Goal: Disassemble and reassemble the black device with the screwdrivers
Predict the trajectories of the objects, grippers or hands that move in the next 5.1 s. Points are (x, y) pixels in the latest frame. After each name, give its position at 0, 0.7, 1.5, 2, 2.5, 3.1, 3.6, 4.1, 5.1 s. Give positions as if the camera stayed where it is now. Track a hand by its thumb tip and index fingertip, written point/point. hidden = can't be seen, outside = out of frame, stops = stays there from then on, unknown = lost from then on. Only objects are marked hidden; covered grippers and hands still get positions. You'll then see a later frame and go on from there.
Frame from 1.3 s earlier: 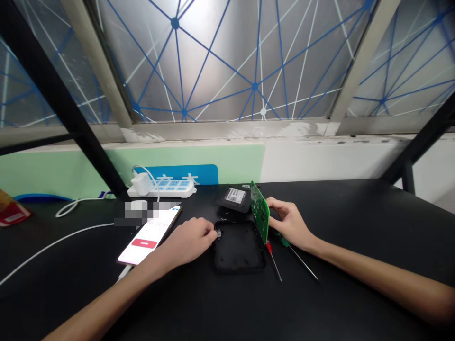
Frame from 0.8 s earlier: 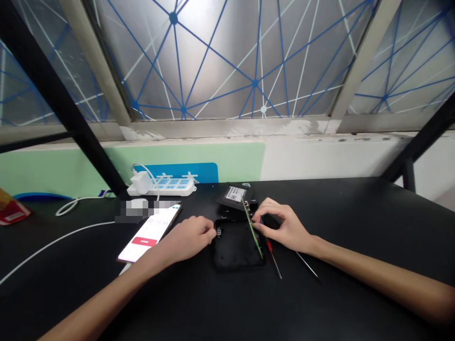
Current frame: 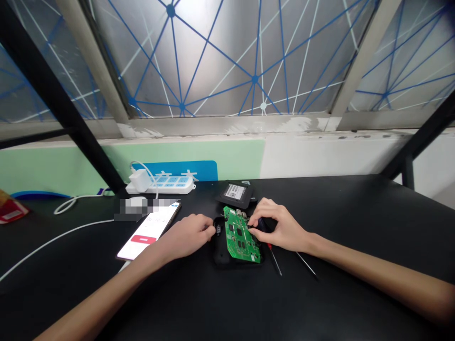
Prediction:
black device case shell: (223, 246) (236, 264) (238, 266) stops
right hand: (253, 229)/(253, 230) (253, 232)/(254, 231) (252, 234)/(251, 232) (254, 233)/(251, 233) (253, 233)/(251, 232) (253, 233)/(251, 233) (251, 218)/(244, 208) (236, 207)/(236, 183) (243, 222)/(240, 189)

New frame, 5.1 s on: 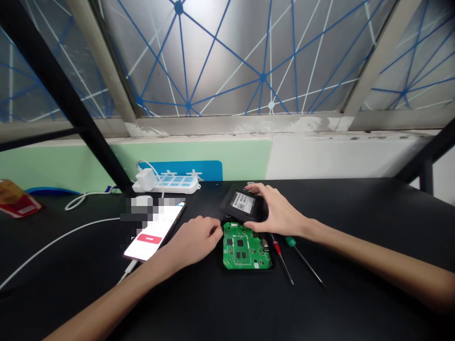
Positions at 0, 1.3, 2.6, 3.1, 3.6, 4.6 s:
black device cover with white label: (242, 204) (245, 241) (243, 238) (243, 238) (242, 239) (241, 250)
left hand: (219, 229)/(211, 241) (218, 224)/(215, 230) (236, 257)/(227, 218) (236, 257)/(224, 214) (234, 259)/(225, 218) (226, 273)/(227, 224)
right hand: (249, 225)/(246, 191) (267, 279)/(245, 226) (262, 263)/(243, 222) (259, 266)/(243, 218) (258, 271)/(243, 219) (279, 256)/(261, 217)

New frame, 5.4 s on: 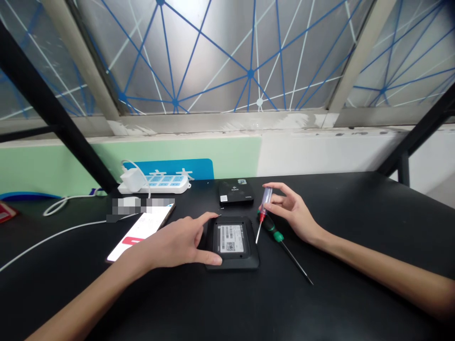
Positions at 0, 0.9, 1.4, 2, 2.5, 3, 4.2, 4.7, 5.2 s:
small screwdriver with red and clear purple handle: (262, 216) (249, 209) (243, 207) (240, 205) stops
left hand: (220, 260)/(218, 217) (221, 244)/(214, 220) (221, 245)/(215, 222) (222, 245)/(216, 222) (222, 245)/(215, 222) (222, 245)/(215, 221) (222, 240)/(213, 219) stops
right hand: (267, 205)/(265, 188) (263, 206)/(268, 202) (255, 202)/(256, 198) (252, 200)/(253, 196) stops

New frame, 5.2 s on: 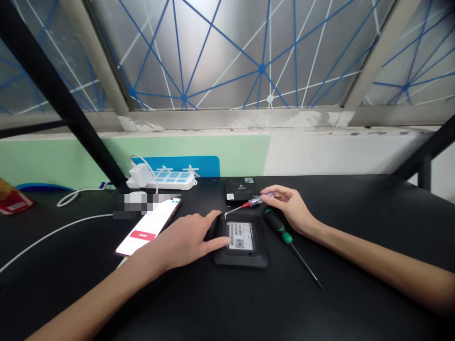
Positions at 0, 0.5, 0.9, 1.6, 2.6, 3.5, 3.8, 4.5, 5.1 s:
black device cover with white label: (241, 238) (240, 237) (241, 237) (241, 237) (233, 233) (234, 233) (234, 233) (232, 231) (232, 228)
small screwdriver with red and clear purple handle: (246, 205) (247, 205) (247, 204) (250, 204) (261, 201) (252, 199) (248, 201) (257, 207) (257, 216)
left hand: (229, 237)/(220, 216) (229, 238)/(220, 216) (229, 238)/(220, 216) (228, 238)/(220, 215) (222, 234)/(215, 214) (223, 233)/(215, 214) (224, 234)/(216, 214) (221, 231)/(216, 213) (222, 227)/(214, 210)
right hand: (263, 198)/(263, 194) (263, 198)/(263, 195) (263, 199)/(263, 195) (265, 197)/(265, 196) (276, 186)/(276, 188) (267, 192)/(270, 190) (264, 196)/(266, 193) (271, 193)/(271, 193) (268, 197)/(268, 198)

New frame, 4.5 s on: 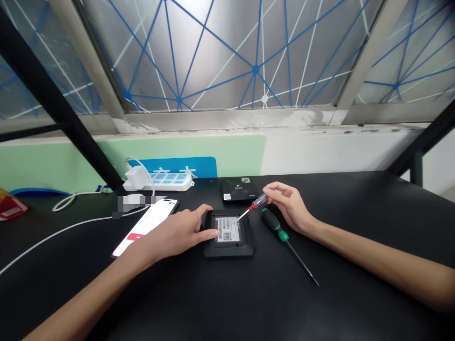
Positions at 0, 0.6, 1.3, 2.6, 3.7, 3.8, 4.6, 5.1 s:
small screwdriver with red and clear purple handle: (253, 207) (253, 215) (253, 215) (251, 204) (254, 202) (253, 202) (241, 202) (241, 205)
left hand: (217, 231)/(213, 213) (218, 227)/(211, 210) (219, 227)/(211, 209) (220, 218)/(218, 219) stops
right hand: (266, 192)/(267, 192) (263, 196)/(263, 197) (262, 197)/(263, 197) (265, 189)/(266, 190) (266, 185)/(260, 176) (263, 186)/(256, 177) (239, 208)/(235, 202) (235, 213)/(239, 213)

